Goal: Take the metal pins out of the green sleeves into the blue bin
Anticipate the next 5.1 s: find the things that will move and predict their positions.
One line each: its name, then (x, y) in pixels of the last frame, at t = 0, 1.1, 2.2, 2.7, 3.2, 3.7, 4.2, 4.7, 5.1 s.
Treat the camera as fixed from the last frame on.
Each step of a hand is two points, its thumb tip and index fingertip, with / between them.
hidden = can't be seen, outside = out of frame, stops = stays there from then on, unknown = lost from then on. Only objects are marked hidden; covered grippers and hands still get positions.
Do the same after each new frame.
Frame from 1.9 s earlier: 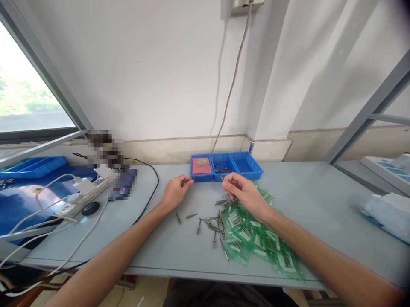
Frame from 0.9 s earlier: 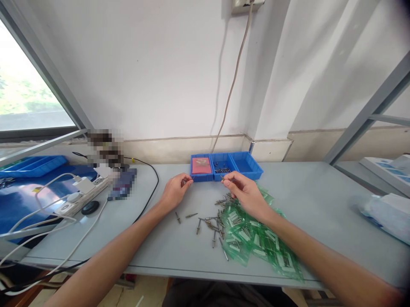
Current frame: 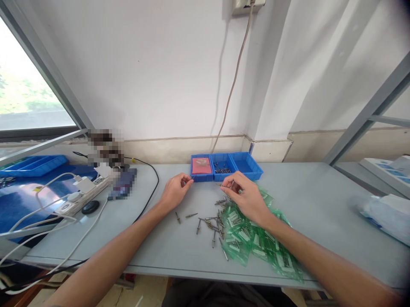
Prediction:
metal pin: (222, 187) (225, 177) (225, 179) (223, 180) (231, 183) (220, 187) (224, 179) stops
right hand: (223, 186)/(225, 188) (226, 177)/(225, 183) (225, 179)/(227, 183) (223, 183)/(225, 184) (224, 182)/(227, 185) (223, 186)/(224, 187) (227, 177)/(225, 183) (228, 177)/(229, 179) (227, 178)/(230, 181)

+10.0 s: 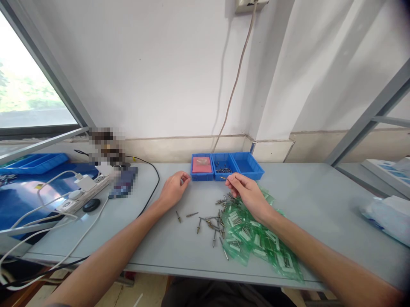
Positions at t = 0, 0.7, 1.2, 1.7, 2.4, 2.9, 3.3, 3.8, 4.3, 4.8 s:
metal pin: (225, 178) (223, 179) (225, 179) (226, 181) (220, 186) (236, 172) hidden hidden hidden hidden
metal pin: hidden hidden hidden hidden hidden hidden (199, 188) (210, 194) (210, 194) (217, 191)
left hand: (188, 180)/(189, 180) (188, 179)/(189, 180) (188, 179)/(189, 180) (188, 180)/(189, 181) (189, 183)/(190, 185) (195, 186)/(192, 191) (201, 188)/(199, 191) (206, 195)/(207, 196) (207, 195)/(207, 194) (205, 198)/(199, 200)
right hand: (228, 176)/(227, 185) (228, 177)/(227, 184) (225, 180)/(229, 181) (229, 178)/(229, 186) (222, 186)/(224, 187) (239, 167)/(242, 178) (226, 177)/(224, 173) (217, 195)/(212, 195) (218, 194)/(213, 196) (223, 193)/(220, 194)

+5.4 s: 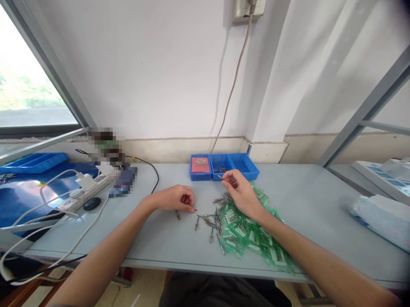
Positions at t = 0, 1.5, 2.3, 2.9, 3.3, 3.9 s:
metal pin: (192, 210) (191, 189) stops
left hand: (195, 213)/(190, 208) (197, 190)/(197, 191) (198, 191)/(194, 192) (198, 192)/(197, 192) stops

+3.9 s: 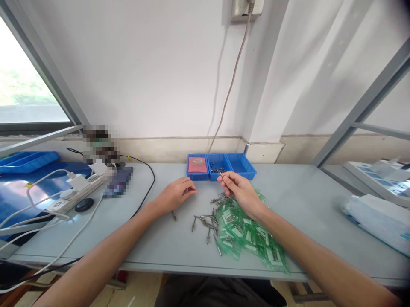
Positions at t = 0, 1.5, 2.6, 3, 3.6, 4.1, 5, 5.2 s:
left hand: (196, 191)/(194, 193) (195, 191)/(197, 192) (194, 190)/(198, 189) (192, 189)/(197, 188) (191, 184)/(192, 187) (191, 183)/(187, 188) stops

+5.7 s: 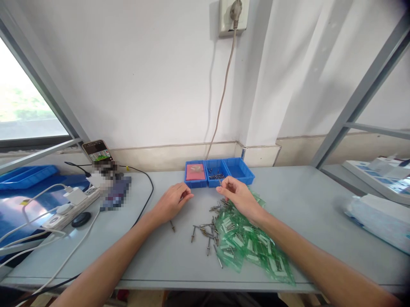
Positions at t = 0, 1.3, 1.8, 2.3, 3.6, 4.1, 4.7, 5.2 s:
left hand: (192, 195)/(188, 198) (187, 196)/(189, 198) (184, 193)/(185, 195) (184, 190)/(186, 194) (189, 196)/(192, 198) stops
right hand: (216, 186)/(226, 191) (217, 187)/(221, 190) (219, 184)/(218, 187) (220, 183)/(217, 187) (219, 184)/(216, 188) (218, 185)/(216, 189) (216, 188)/(220, 188) (217, 189)/(220, 189)

